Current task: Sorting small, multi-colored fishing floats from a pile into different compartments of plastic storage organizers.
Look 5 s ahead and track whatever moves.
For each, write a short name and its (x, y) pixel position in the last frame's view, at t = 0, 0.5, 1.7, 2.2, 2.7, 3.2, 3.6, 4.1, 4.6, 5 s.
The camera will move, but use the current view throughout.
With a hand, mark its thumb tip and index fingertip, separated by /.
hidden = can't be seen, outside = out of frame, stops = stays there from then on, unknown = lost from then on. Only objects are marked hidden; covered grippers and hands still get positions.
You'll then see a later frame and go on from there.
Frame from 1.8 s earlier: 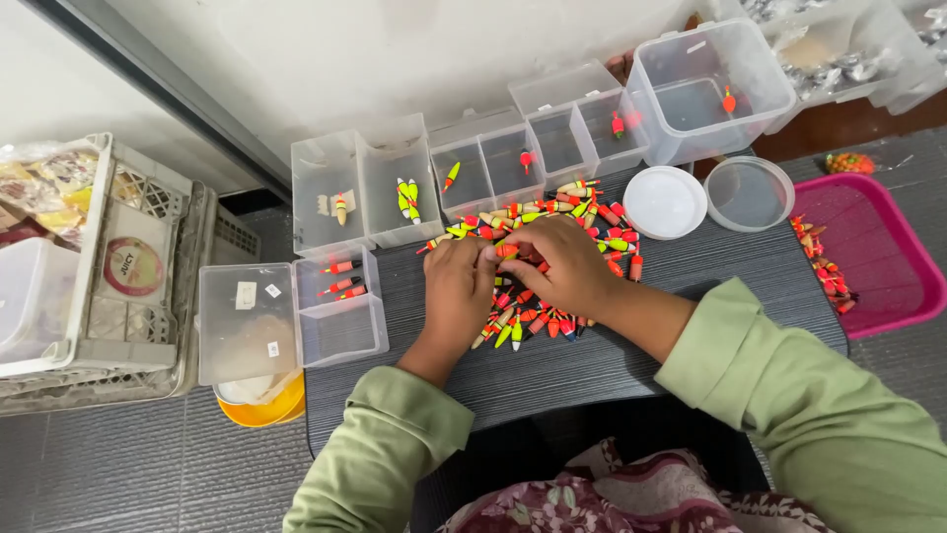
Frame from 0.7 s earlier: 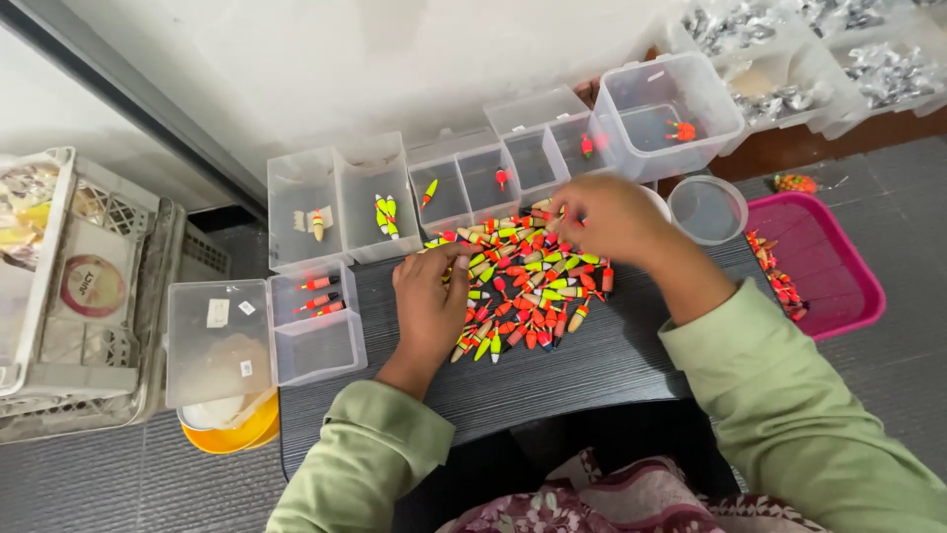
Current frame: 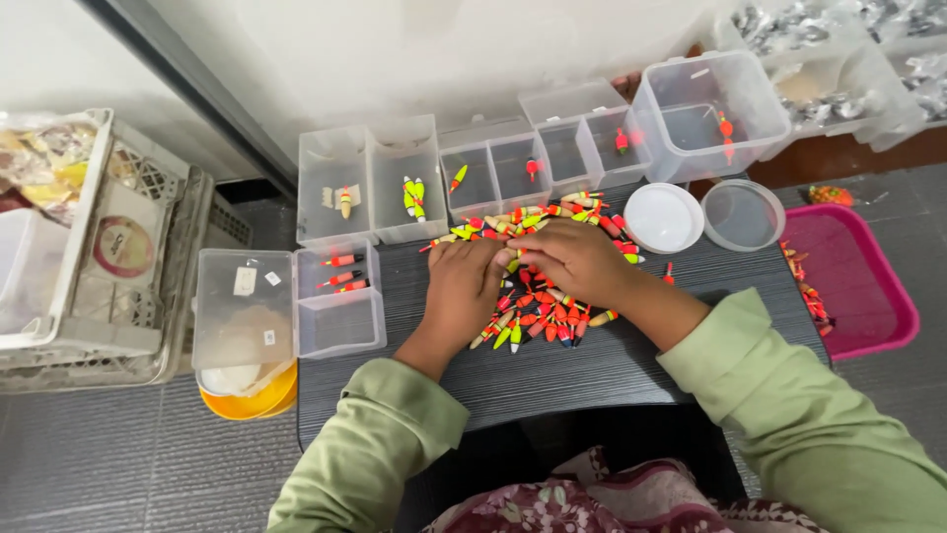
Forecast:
tan fishing float with orange band: (507, 256) (510, 255) (513, 257) (517, 255) (518, 256) (525, 254) (479, 189) (349, 193) stops
left hand: (506, 253)/(507, 255) (508, 253)/(510, 251) (511, 264)/(511, 246) (515, 261)/(513, 247) (512, 256)/(509, 248) (516, 257)/(512, 246) (478, 246)/(428, 212) (453, 248)/(428, 216) (495, 253)/(488, 240) (489, 245)/(491, 253)
right hand: (524, 257)/(507, 241) (529, 240)/(513, 227) (530, 240)/(513, 226) (528, 239)/(515, 221) (526, 239)/(513, 225) (524, 240)/(511, 229) (458, 178)/(450, 181) (465, 239)/(466, 230) (506, 266)/(504, 247) (513, 246)/(509, 250)

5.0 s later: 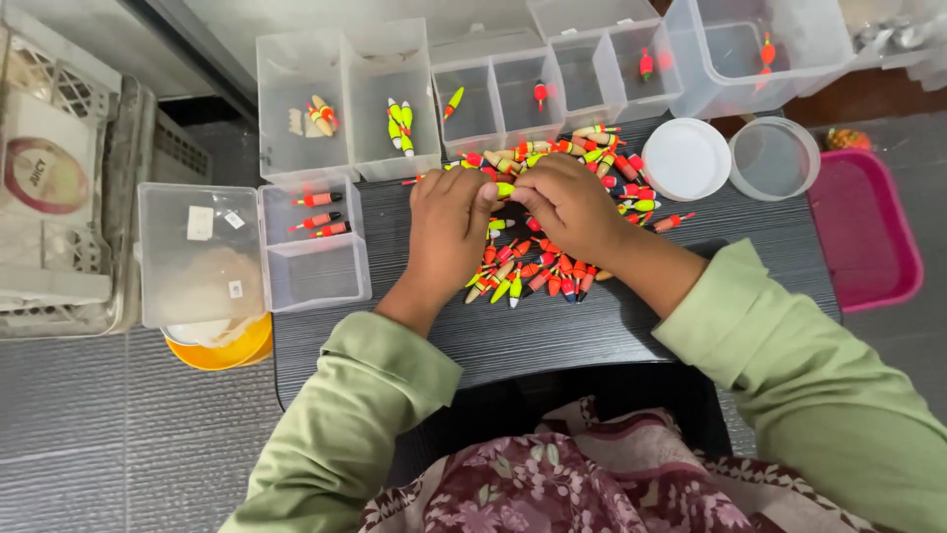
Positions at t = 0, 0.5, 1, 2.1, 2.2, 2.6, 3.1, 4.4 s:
yellow fishing float with white tip: (503, 190) (504, 191) (509, 186) (510, 181) (509, 181) (500, 159) (393, 144) (393, 144)
left hand: (491, 185)/(493, 194) (498, 189)/(496, 198) (502, 193)/(500, 189) (497, 186)/(496, 176) (497, 187)/(496, 175) (478, 177)/(441, 132) (365, 212)/(329, 172) (506, 193)/(509, 196)
right hand: (518, 187)/(513, 191) (516, 181)/(522, 199) (525, 171)/(524, 194) (524, 168)/(522, 187) (522, 167)/(521, 187) (511, 153)/(513, 165) (449, 121)/(449, 109) (533, 187)/(536, 192)

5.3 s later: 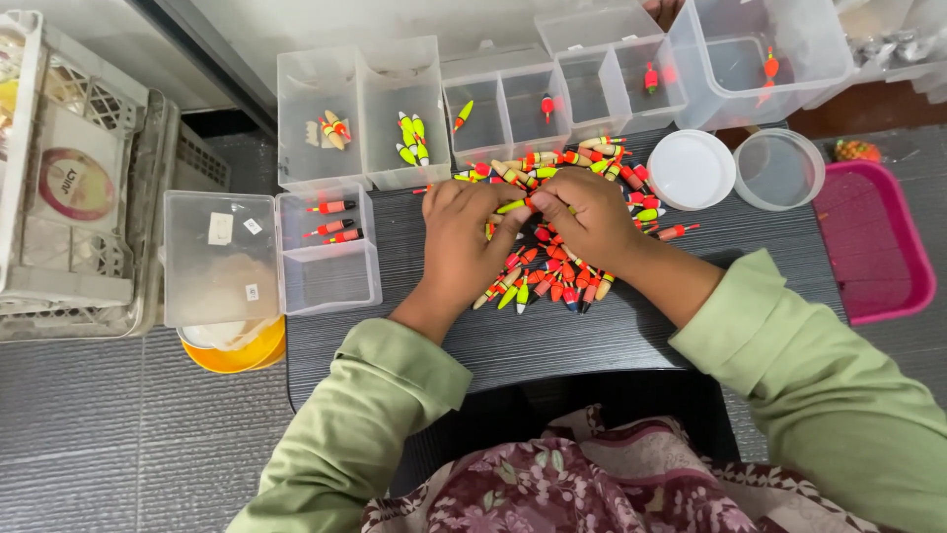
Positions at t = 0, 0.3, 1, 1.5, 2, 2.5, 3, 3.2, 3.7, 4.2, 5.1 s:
yellow fishing float with orange top: (515, 206) (520, 205) (522, 205) (523, 204) (522, 199) (524, 159) (474, 118) stops
tan fishing float with orange band: hidden hidden hidden hidden hidden hidden hidden (525, 209) (519, 197) stops
left hand: (524, 211)/(522, 195) (519, 208)/(518, 197) (512, 200)/(522, 191) (511, 201)/(516, 203) (512, 201)/(518, 191) (485, 190)/(466, 153) (470, 187)/(446, 145) (493, 198)/(492, 169) (502, 202)/(506, 194) (497, 195)/(497, 193) (498, 195)/(501, 202)
right hand: (536, 189)/(538, 208) (540, 186)/(543, 207) (540, 192)/(540, 207) (542, 189)/(542, 210) (539, 188)/(544, 207) (543, 166)/(540, 192) (551, 196)/(541, 180) (548, 210)/(549, 197) (532, 203)/(529, 189) (526, 192)/(525, 188) (528, 190)/(525, 185)

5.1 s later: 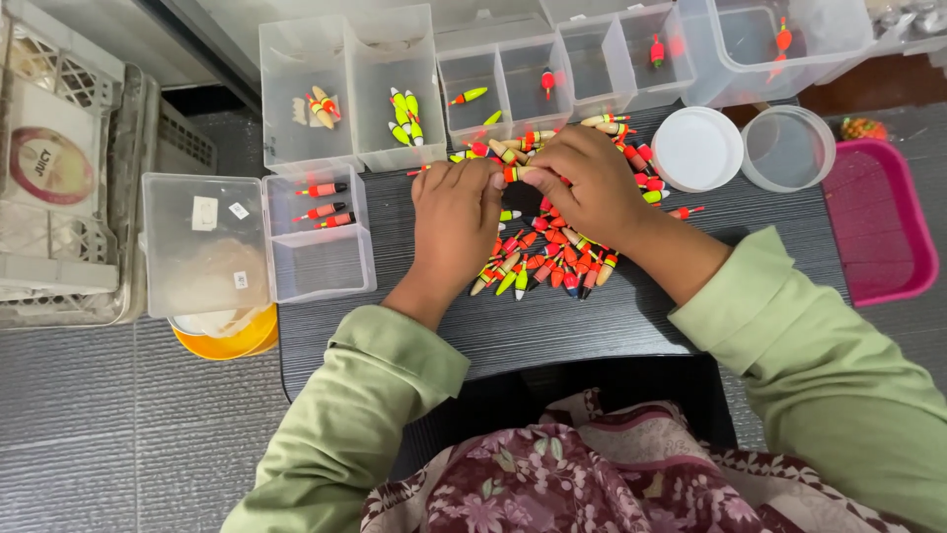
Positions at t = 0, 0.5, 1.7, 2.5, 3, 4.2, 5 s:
tan fishing float with orange band: (513, 173) (514, 172) (514, 168) (322, 57) stops
tan fishing float with orange band: hidden hidden hidden hidden (492, 151) (531, 177) (531, 176)
left hand: (495, 176)/(498, 184) (495, 175)/(499, 184) (489, 174)/(493, 187) (411, 172)/(423, 183) (485, 179)/(477, 171) (514, 191)/(513, 186) (515, 185)/(515, 186)
right hand: (526, 171)/(524, 166) (531, 169)/(527, 166) (522, 176)/(521, 157) (425, 142)/(448, 164) (506, 207)/(507, 183) (541, 174)/(541, 164) (547, 172)/(542, 174)

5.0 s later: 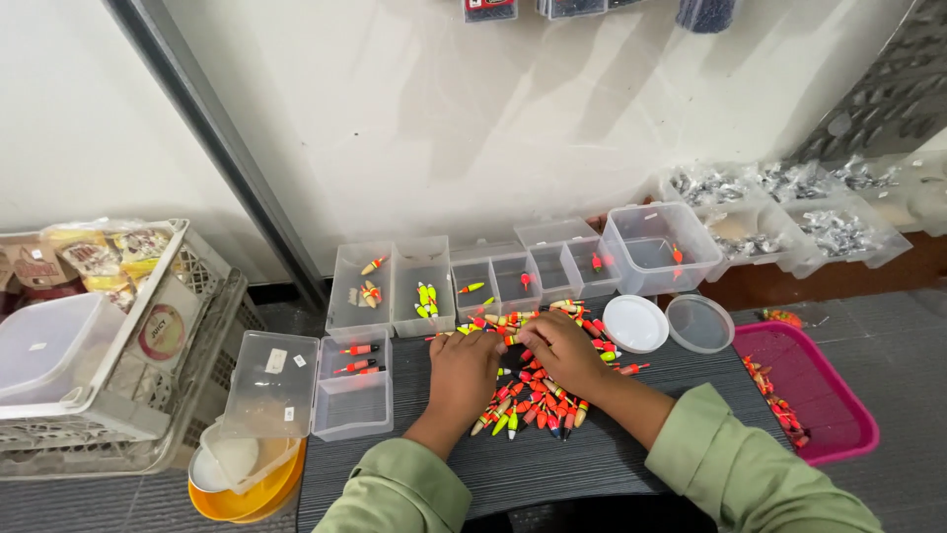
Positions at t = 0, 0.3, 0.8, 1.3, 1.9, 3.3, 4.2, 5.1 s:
tan fishing float with orange band: (511, 339) (508, 340) (509, 337) (511, 341) (508, 339) (510, 341) (409, 273) (378, 271)
left hand: (500, 346)/(500, 348) (498, 346)/(500, 346) (497, 345)/(501, 351) (497, 346)/(499, 356) (491, 341)/(493, 355) (492, 343)/(492, 351) (470, 341)/(467, 342) (575, 455)/(579, 411)
right hand: (521, 334)/(518, 337) (517, 340)/(518, 338) (517, 340)/(518, 338) (515, 340)/(514, 335) (517, 343)/(517, 330) (516, 340)/(519, 346) (422, 279)/(421, 269) (599, 410)/(595, 371)

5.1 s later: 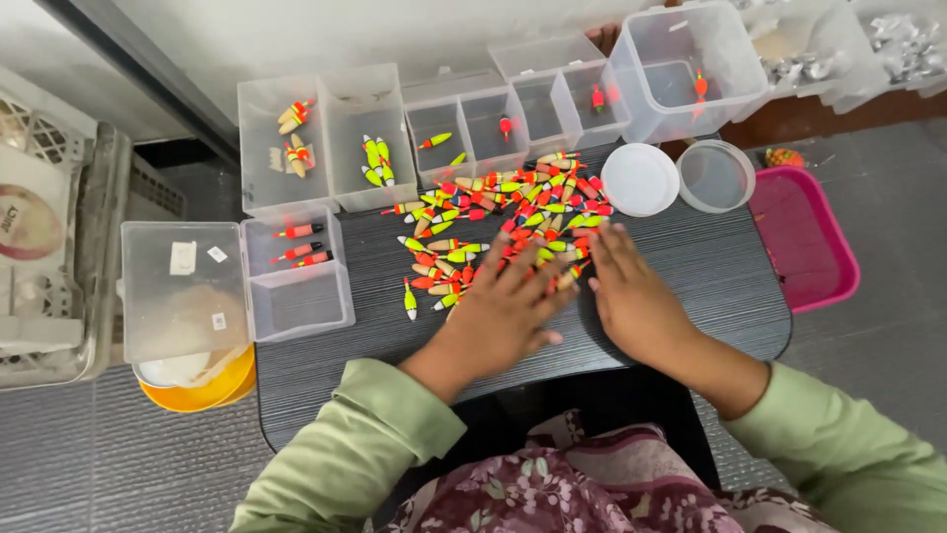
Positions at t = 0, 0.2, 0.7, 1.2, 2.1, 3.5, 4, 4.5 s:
left hand: (568, 340)/(573, 290) (535, 294)/(535, 244) (538, 233)/(516, 202) (518, 208)/(516, 197) (530, 219)/(522, 204) (528, 214)/(525, 202) (525, 210)/(522, 199) (526, 219)/(529, 194)
right hand: (593, 282)/(592, 238) (585, 263)/(571, 234) (533, 223)/(525, 206) (546, 211)/(542, 202) (549, 212)/(542, 216) (554, 207)/(553, 225) stops

